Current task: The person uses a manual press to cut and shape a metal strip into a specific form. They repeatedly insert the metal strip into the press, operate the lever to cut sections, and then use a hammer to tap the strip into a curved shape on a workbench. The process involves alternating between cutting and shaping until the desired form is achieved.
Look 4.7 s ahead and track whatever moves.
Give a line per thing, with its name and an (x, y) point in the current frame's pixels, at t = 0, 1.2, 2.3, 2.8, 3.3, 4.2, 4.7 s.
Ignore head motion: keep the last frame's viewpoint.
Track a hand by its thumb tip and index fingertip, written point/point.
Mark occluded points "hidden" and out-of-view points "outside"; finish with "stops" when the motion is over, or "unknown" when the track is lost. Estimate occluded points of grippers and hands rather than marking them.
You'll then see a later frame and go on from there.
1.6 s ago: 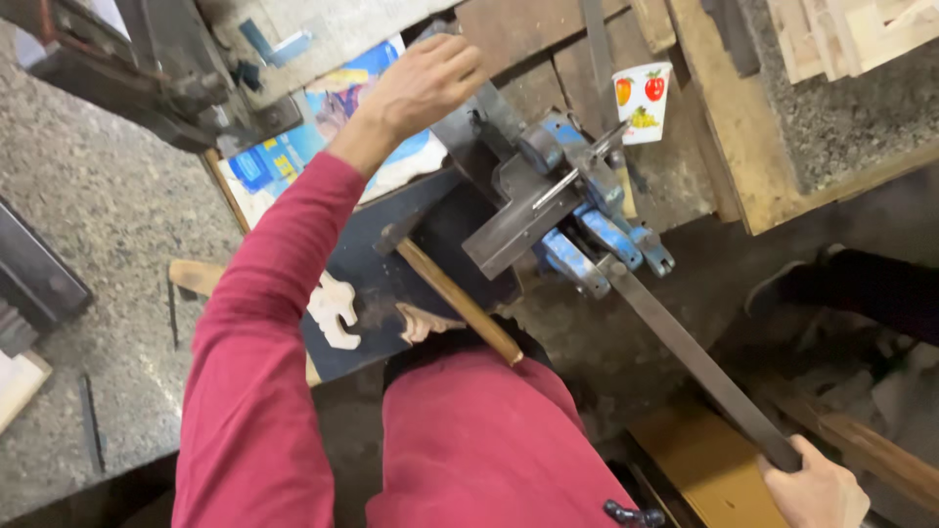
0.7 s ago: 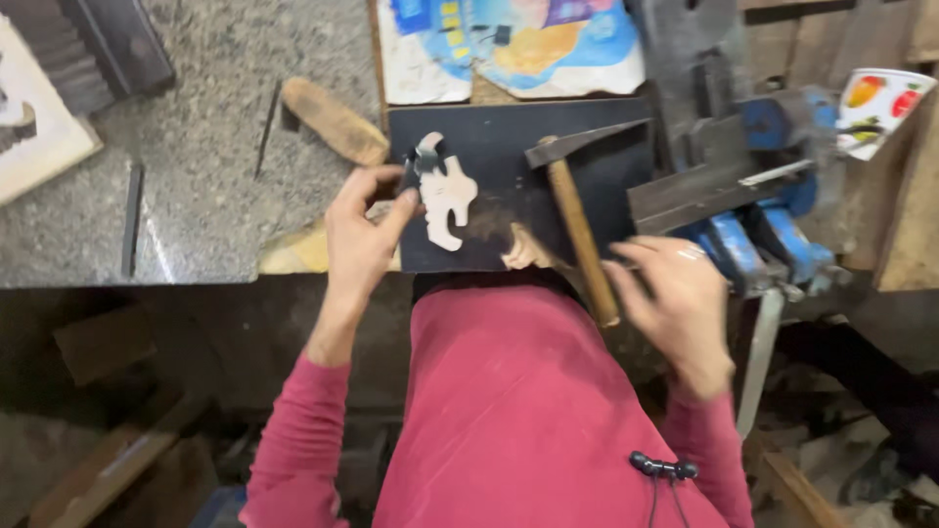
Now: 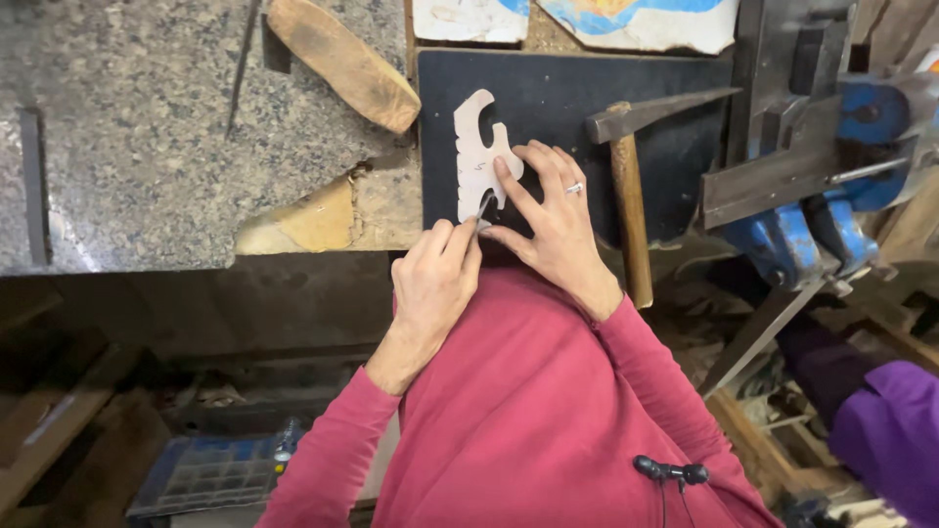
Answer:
curved dark metal strip: (483, 208) (493, 197) (504, 221) outside hidden hidden hidden
wooden-handled hammer: (629, 194) (629, 194) (629, 194) (677, 119) outside hidden outside
pale carved flat template: (480, 158) (492, 155) (631, 154) stops
left hand: (474, 236)/(474, 218) (484, 225)/(488, 210) (504, 246)/(498, 213) (833, 149)/outside unknown
right hand: (488, 232)/(498, 163) (505, 212)/(512, 158) (531, 227)/(530, 191) (697, 179)/(749, 143) outside unknown

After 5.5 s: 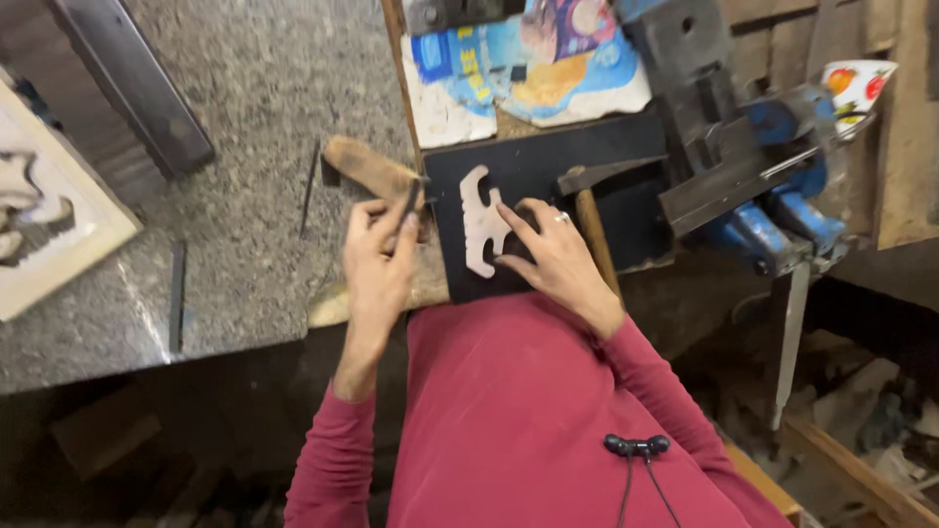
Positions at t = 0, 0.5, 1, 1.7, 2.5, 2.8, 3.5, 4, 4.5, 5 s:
curved dark metal strip: (408, 205) (468, 251) (475, 241) (475, 235) (496, 232) (570, 225) (796, 96) (770, 82) stops
long steel press lever: (791, 340) (791, 340) (791, 340) (791, 340) (791, 340) (791, 340) (767, 366) (773, 359) (770, 346) (772, 350)
pale carved flat template: (481, 220) (472, 215) (473, 217) (471, 220) (464, 208) stops
left hand: (417, 218)/(416, 192) (457, 267)/(457, 258) (470, 257)/(468, 248) (466, 251)/(468, 239) (501, 260)/(489, 233) (579, 256)/(577, 223) (787, 106)/(818, 80) (748, 93)/(773, 80) stops
right hand: (502, 258)/(503, 206) (485, 268)/(483, 211) (486, 256)/(487, 208) (486, 250)/(486, 204) (511, 235)/(511, 203) (622, 235)/(644, 200) (785, 423)/(798, 429) (816, 421)/(829, 429) (802, 407)/(814, 415) (804, 408)/(814, 412)

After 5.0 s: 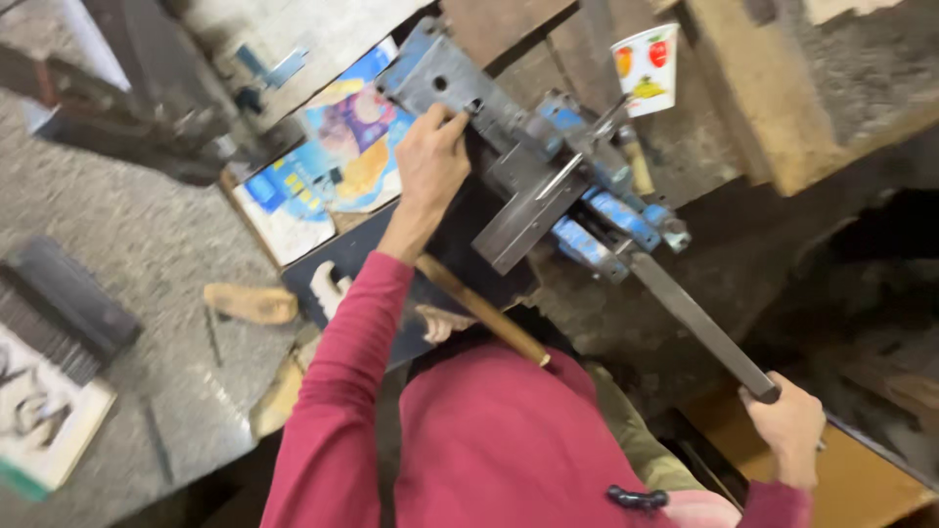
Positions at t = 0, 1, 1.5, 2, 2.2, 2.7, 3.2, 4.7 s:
curved dark metal strip: (468, 113) (444, 131) (411, 158) (249, 397) (239, 426) (255, 384) (274, 354) (276, 355)
long steel press lever: (704, 327) (698, 322) (681, 330) (661, 349) stops
pale carved flat template: (329, 290) (329, 290) (329, 290) (329, 290) (329, 290) (329, 290) (326, 319) (324, 326)
left hand: (455, 131)/(462, 115) (429, 155)/(447, 129) (413, 185)/(403, 142) (232, 407)/(259, 360) (223, 427)/(251, 398) (254, 395)/(248, 383) (273, 371)/(268, 371) (274, 371)/(265, 362)
right hand: (744, 388)/(761, 389) (737, 390)/(756, 384) (690, 382)/(722, 364) (286, 403)/(243, 369) (255, 428)/(230, 410) (262, 395)/(263, 369) (293, 365)/(267, 327) (305, 355)/(285, 324)

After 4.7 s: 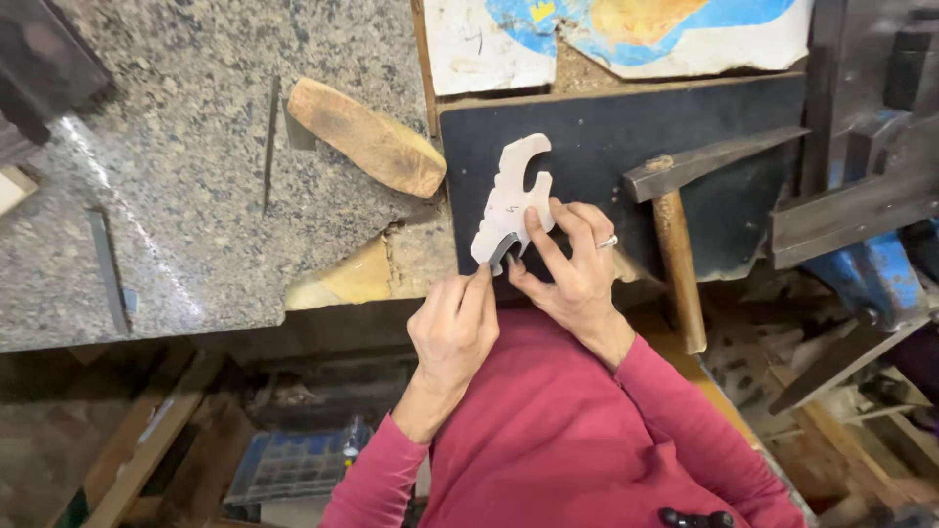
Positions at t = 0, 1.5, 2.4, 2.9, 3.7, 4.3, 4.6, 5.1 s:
curved dark metal strip: (500, 252) (554, 308) outside outside outside outside outside outside
long steel press lever: (844, 361) (844, 361) (809, 324) (821, 340) (807, 323) (809, 311) (803, 307) (793, 305)
pale carved flat template: (512, 199) (515, 145) stops
left hand: (483, 272)/(485, 260) (555, 324)/(557, 290) outside outside outside outside outside outside
right hand: (516, 253)/(528, 209) (590, 296)/(614, 272) (800, 389)/(806, 395) (838, 422)/(846, 428) (815, 398)/(818, 401) (823, 393)/(829, 398) (812, 386)/(821, 389) (799, 381)/(807, 379)

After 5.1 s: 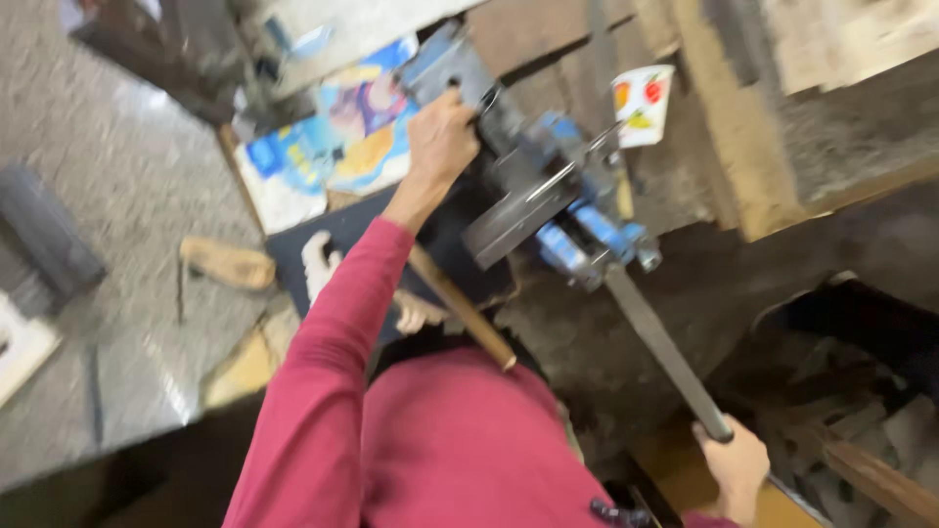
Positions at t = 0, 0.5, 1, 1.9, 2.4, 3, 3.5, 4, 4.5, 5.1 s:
curved dark metal strip: (483, 106) (420, 171) (223, 360) (246, 310) (245, 311) (239, 309) (215, 303) (315, 199) (424, 120) (442, 114)
long steel press lever: (668, 352) (650, 354) (650, 354) (650, 354) (650, 354) (650, 354) (650, 354) (628, 343) (684, 367) (661, 351)
pale carved flat template: (318, 265) (318, 265) (318, 265) (304, 285) (307, 290) (311, 287) (305, 277) stops
left hand: (462, 132)/(470, 123) (421, 197)/(419, 185) (210, 358)/(246, 332) (245, 331)/(239, 330) (242, 330)/(236, 325) (239, 330)/(230, 313) (200, 329)/(212, 297) (321, 220)/(311, 192) (420, 136)/(428, 120) (423, 137)/(434, 117)
right hand: (696, 421)/(712, 420) (674, 380)/(704, 358) (257, 345)/(238, 316) (262, 327)/(245, 275) (268, 315)/(251, 279) (268, 316)/(252, 281) (241, 294)/(212, 261) (590, 376)/(630, 353) (726, 452)/(753, 454) (683, 421)/(705, 425)

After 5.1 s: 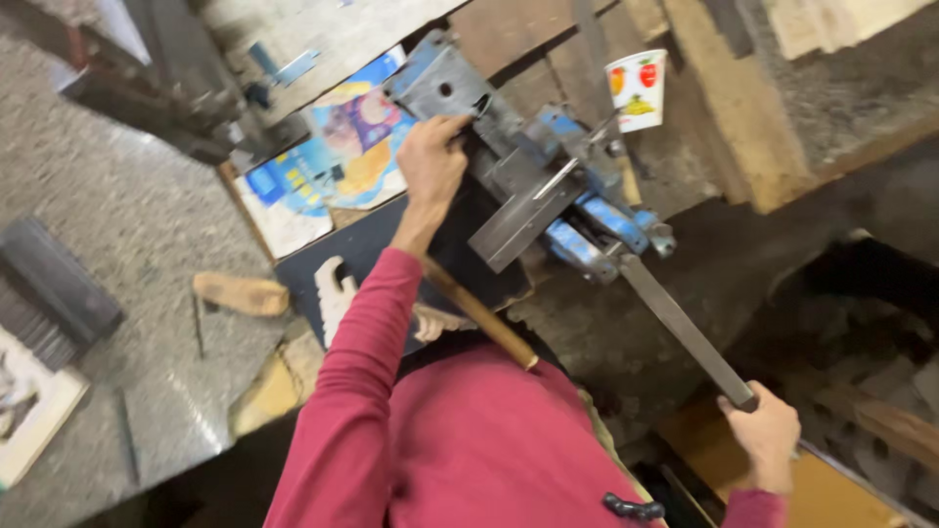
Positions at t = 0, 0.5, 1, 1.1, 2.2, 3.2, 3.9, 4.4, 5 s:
curved dark metal strip: (472, 114) (472, 114) (463, 118) (453, 129) (388, 237) (245, 373) (273, 345) stops
long steel press lever: (688, 333) (691, 330) (691, 327) (684, 330) (708, 346) stops
pale carved flat template: (333, 293) (333, 293) (333, 293) (333, 293) (333, 293) (332, 315) stops
left hand: (454, 139)/(464, 118) (444, 141)/(465, 115) (427, 142)/(461, 121) (426, 139)/(462, 120) (381, 271)/(387, 222) (247, 378)/(240, 374) (277, 365)/(269, 359) (280, 365)/(272, 362) (279, 362)/(269, 351)
right hand: (723, 400)/(744, 401) (726, 399)/(746, 390) (727, 398)/(742, 390) (732, 403)/(748, 393) (524, 297)/(533, 257) (296, 350)/(263, 316) (292, 349)/(276, 306) stops

